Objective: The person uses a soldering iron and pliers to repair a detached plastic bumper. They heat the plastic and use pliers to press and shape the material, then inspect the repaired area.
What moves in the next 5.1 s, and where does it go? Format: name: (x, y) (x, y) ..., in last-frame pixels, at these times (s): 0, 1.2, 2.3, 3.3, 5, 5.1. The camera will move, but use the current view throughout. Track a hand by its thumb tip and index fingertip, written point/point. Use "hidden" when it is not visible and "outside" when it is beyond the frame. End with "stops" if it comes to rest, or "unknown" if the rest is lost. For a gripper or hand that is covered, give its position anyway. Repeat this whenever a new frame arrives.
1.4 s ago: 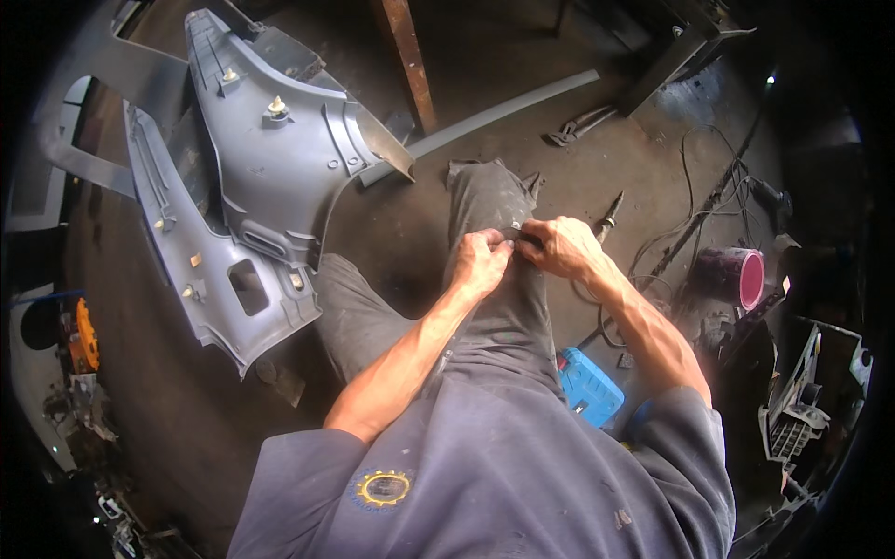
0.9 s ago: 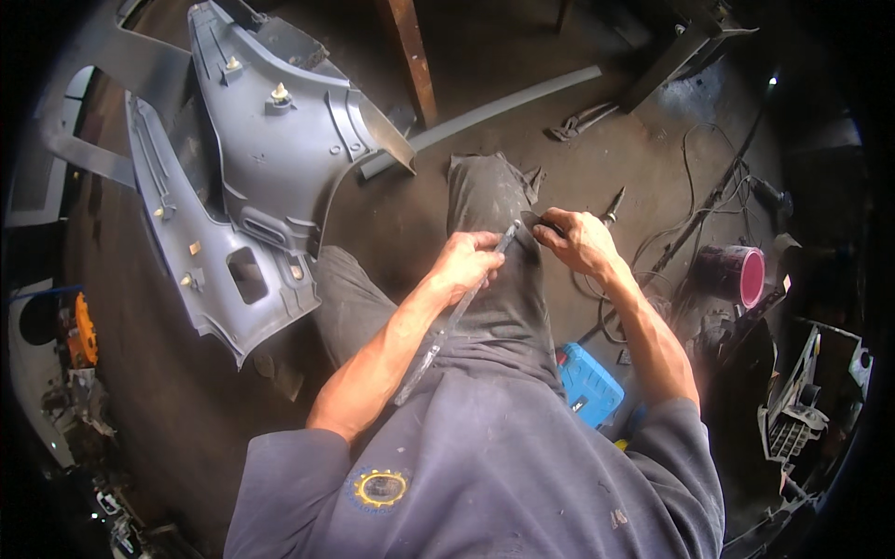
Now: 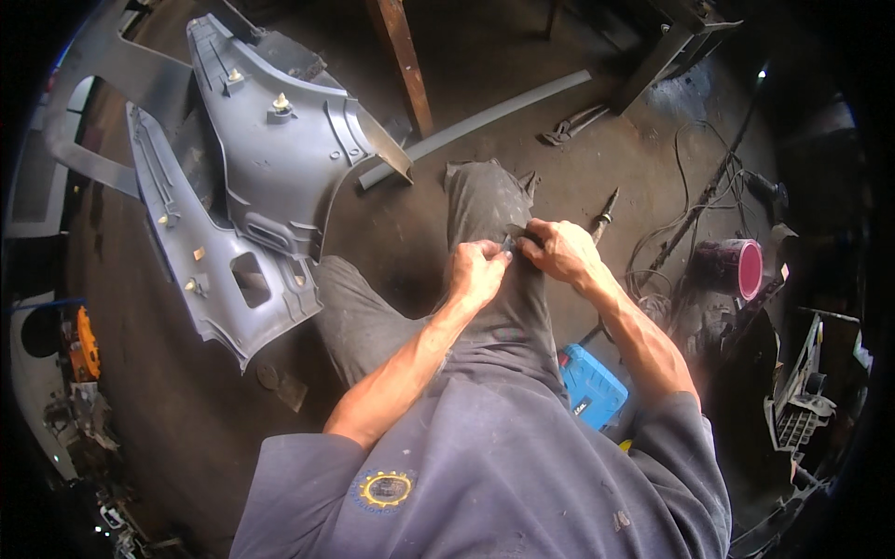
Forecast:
thin metal hacksaw blade: (467, 316) (465, 318) (474, 266) (482, 270) (489, 289) (488, 289)
short knife with dark handle: (526, 236) (519, 249) (525, 230) (500, 222) (504, 228) (505, 230)
left hand: (507, 255)/(501, 252) (501, 265)/(504, 252) (492, 208)/(502, 173) (462, 192)/(501, 172) (473, 214)/(487, 179) (475, 215)/(490, 181)
right hand: (524, 244)/(532, 239) (519, 251)/(530, 249) (523, 256)/(528, 210) (484, 241)/(499, 194) (495, 244)/(500, 206) (497, 240)/(503, 202)

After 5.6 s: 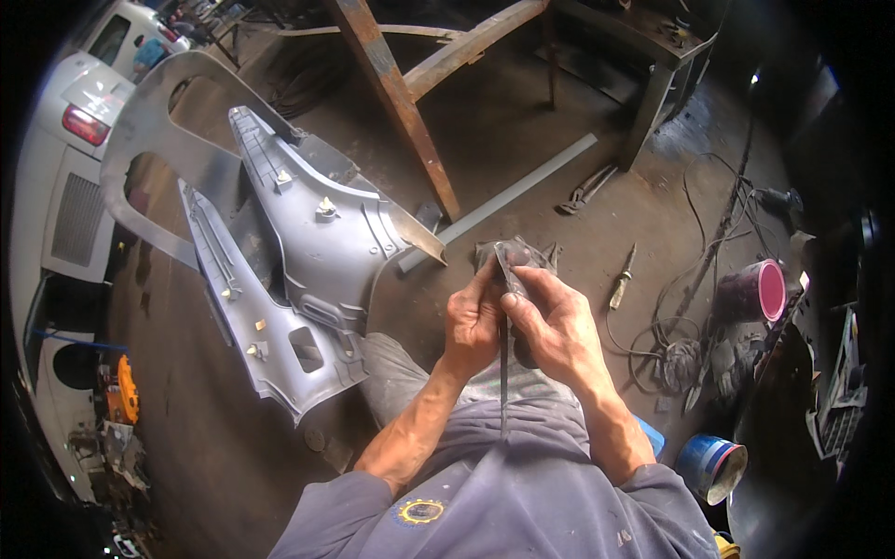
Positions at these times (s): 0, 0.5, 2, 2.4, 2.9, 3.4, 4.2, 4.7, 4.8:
thin metal hacksaw blade: (505, 347) (505, 337) (524, 308) (521, 308) (522, 304) (479, 360) (491, 375) (492, 355) (494, 356)
short knife with dark handle: (516, 295) (567, 296) (545, 297) (541, 294) (540, 290) (537, 306) (539, 307) (542, 300) (526, 322)
left hand: (496, 285)/(504, 254) (518, 273)/(524, 270) (521, 320)/(516, 309) (518, 318)/(517, 312) (520, 316)/(516, 306) (515, 319)/(519, 311) (519, 319)/(517, 310) (511, 302)/(516, 287) (503, 299)/(517, 284)
right hand: (510, 298)/(514, 274) (564, 288)/(563, 276) (548, 297)/(552, 287) (540, 299)/(546, 287) (538, 299)/(541, 291) (535, 305)/(544, 296) (538, 312)/(545, 306) (543, 316)/(545, 284) (521, 331)/(526, 292)

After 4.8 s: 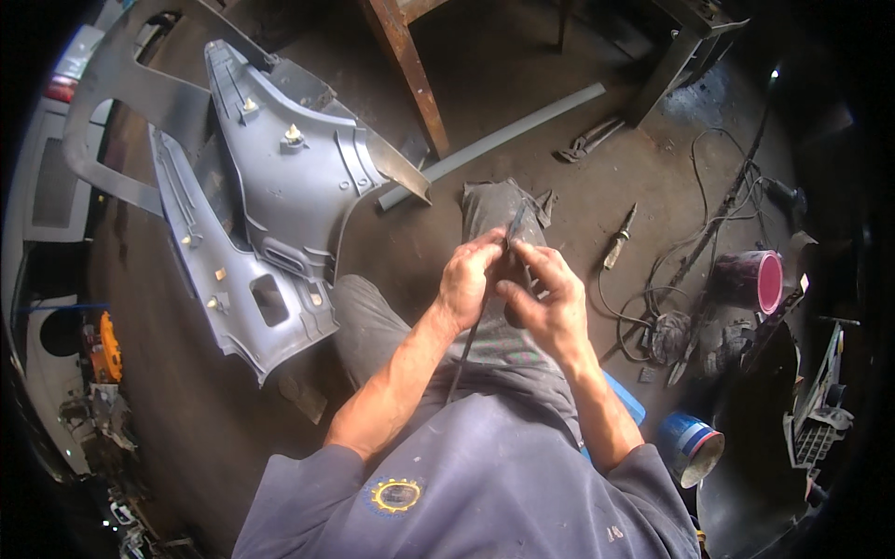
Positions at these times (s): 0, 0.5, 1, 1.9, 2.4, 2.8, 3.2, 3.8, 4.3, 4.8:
thin metal hacksaw blade: (480, 310) (475, 313) (474, 311) (471, 307) (472, 307) (479, 306) (493, 230) (446, 246) (484, 339) (488, 338)
short knife with dark handle: (519, 277) (502, 271) (501, 270) (497, 262) (496, 261) (504, 256) (543, 273) (540, 280) (532, 291) (523, 281)
left hand: (495, 248)/(510, 231) (484, 262)/(500, 242) (489, 259)/(501, 253) (488, 256)/(495, 255) (489, 253)/(500, 261) (499, 255)/(499, 251) (502, 247)/(503, 239) (444, 270)/(455, 243) (518, 289)/(523, 273) (514, 284)/(524, 278)
right hand: (512, 286)/(522, 242) (488, 298)/(509, 256) (484, 296)/(505, 256) (489, 290)/(506, 248) (491, 295)/(508, 251) (500, 283)/(520, 245) (536, 286)/(548, 262) (535, 286)/(536, 250) (538, 301)/(542, 282) (526, 288)/(528, 274)

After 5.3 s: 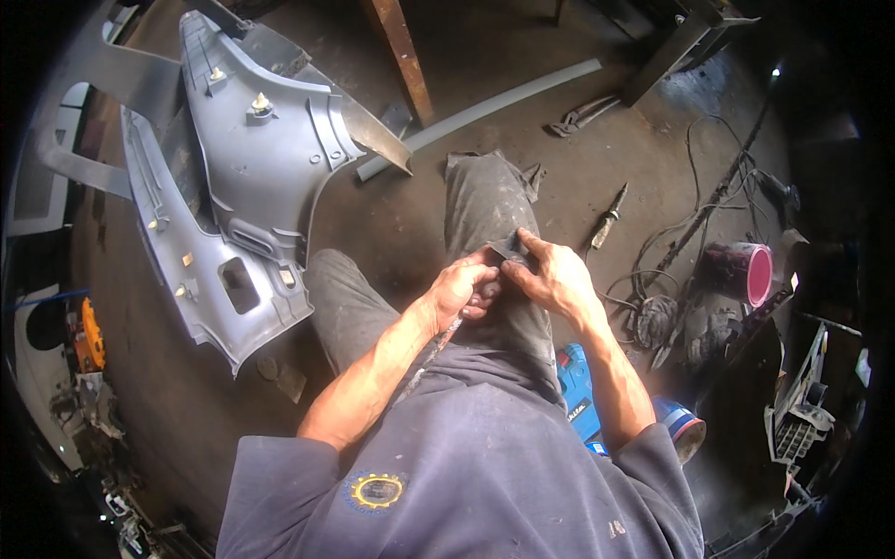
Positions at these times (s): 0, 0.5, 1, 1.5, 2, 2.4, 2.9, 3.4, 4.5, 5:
short knife with dark handle: (510, 252) (519, 255) (529, 250) (525, 260) (517, 256) (520, 252) (519, 242) stops
left hand: (493, 270)/(506, 258) (500, 276)/(509, 268) (496, 272)/(510, 255) (495, 269)/(496, 250) (503, 264)/(505, 245) (505, 261)/(502, 248) (503, 257)/(505, 244) stops
right hand: (510, 267)/(524, 238) (513, 270)/(531, 249) (514, 263)/(535, 256) (533, 250)/(531, 246) (519, 259)/(531, 262) (524, 251)/(536, 255) (522, 246)/(533, 247) (519, 236)/(529, 236) (516, 239)/(532, 244) (515, 242)/(529, 244)

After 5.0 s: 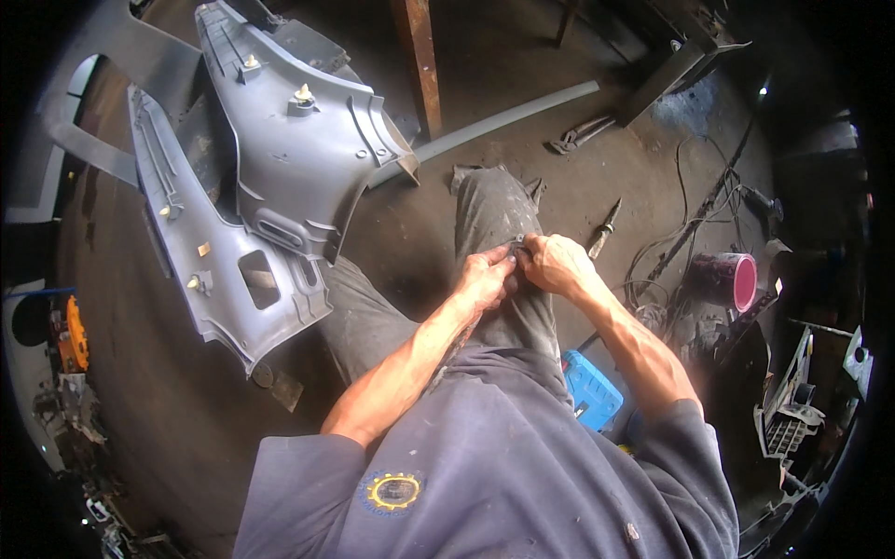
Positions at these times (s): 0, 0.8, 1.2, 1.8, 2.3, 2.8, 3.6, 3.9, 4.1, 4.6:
thin metal hacksaw blade: (471, 323) (470, 321) (473, 317) (482, 308) hidden hidden (616, 320) (584, 240) (518, 270) (587, 241)
left hand: (514, 260)/(514, 248) (511, 262)/(506, 246) (510, 265)/(511, 246) (507, 256)/(515, 247) (524, 235)/(531, 239) (321, 178)/(336, 172) (346, 369)/(331, 365) (410, 383)/(395, 348) (504, 235)/(495, 224) (449, 282)/(476, 315)
right hand: (523, 250)/(535, 252) (524, 253)/(535, 253) (522, 253)/(533, 251) (520, 245)/(530, 243) (560, 234)/(562, 243) (535, 222)/(531, 204) (606, 320)/(592, 299) (595, 272)/(588, 244) (546, 300)/(534, 272) (620, 253)/(569, 208)

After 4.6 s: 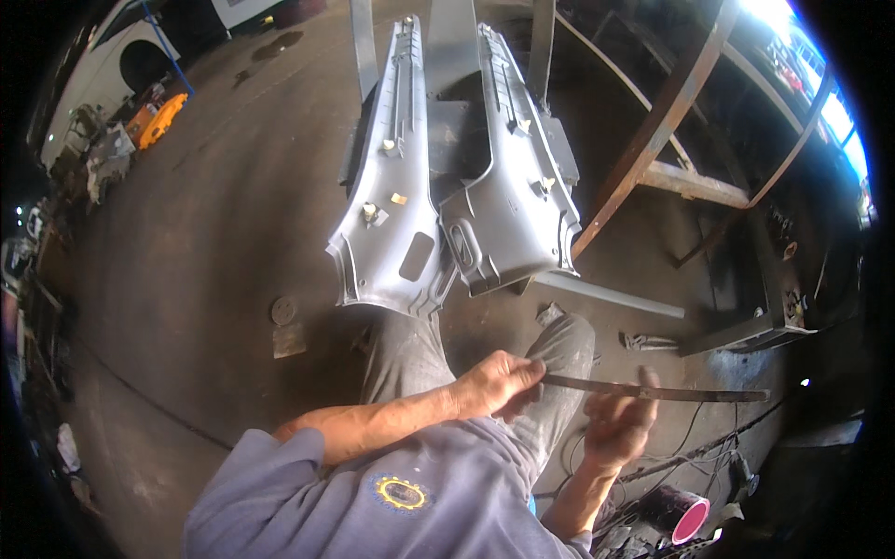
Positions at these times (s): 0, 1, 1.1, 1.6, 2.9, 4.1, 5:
thin metal hacksaw blade: (636, 391) (608, 318) (604, 314) (598, 303) (578, 175) (556, 130) (431, 224)
left hand: (544, 362)/(534, 397) (515, 186)/(517, 188) (514, 187)/(517, 188) (524, 189)/(517, 192) (531, 183)/(521, 191) (541, 188)/(513, 171) (521, 185)/(504, 146)
right hand: (649, 410)/(635, 369) (558, 267)/(561, 256) (555, 264)/(557, 252) (547, 250)/(548, 237) (538, 197)/(543, 202) (526, 185)/(536, 194) (488, 254)/(494, 242)

